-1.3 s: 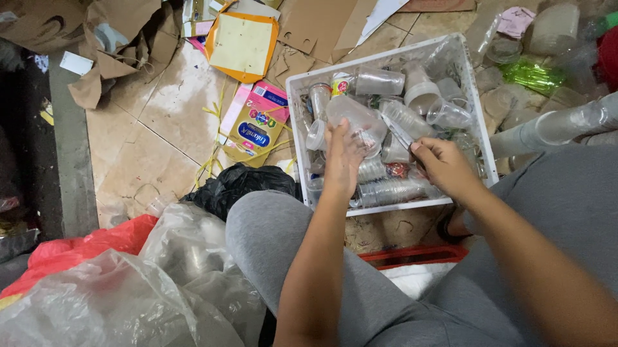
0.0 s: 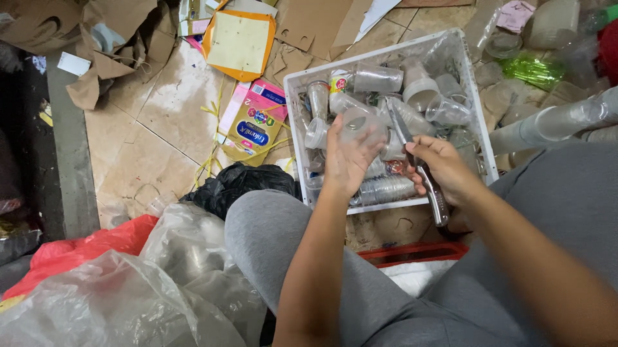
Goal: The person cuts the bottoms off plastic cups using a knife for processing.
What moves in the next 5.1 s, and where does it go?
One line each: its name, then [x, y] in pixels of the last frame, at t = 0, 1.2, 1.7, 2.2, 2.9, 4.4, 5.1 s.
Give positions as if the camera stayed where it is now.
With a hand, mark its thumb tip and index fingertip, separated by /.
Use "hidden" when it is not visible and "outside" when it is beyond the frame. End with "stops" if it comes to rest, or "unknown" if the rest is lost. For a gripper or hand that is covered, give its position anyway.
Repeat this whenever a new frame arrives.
metal knife: [417, 160] [413, 160] [411, 160] [412, 164] [415, 164] [420, 172] [413, 163]
left hand: [340, 123]/[341, 113] [345, 128]/[341, 122] [347, 125]/[342, 115] [352, 124]/[342, 111] [360, 128]/[347, 109] [354, 130]/[336, 112] [350, 124]/[339, 106]

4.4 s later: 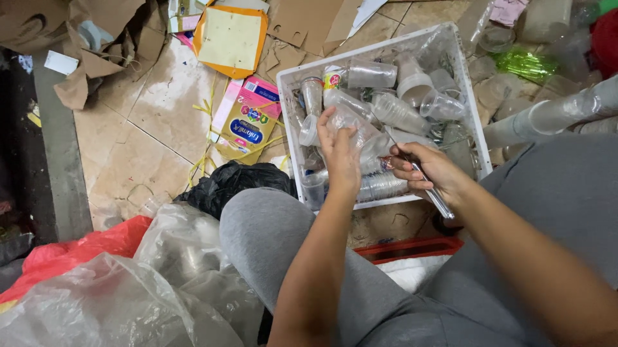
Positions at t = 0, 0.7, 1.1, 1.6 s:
metal knife: [417, 170] [411, 160] stops
left hand: [352, 128]/[333, 110] [348, 122]/[336, 104] [349, 124]/[336, 104] [356, 124]/[342, 101]

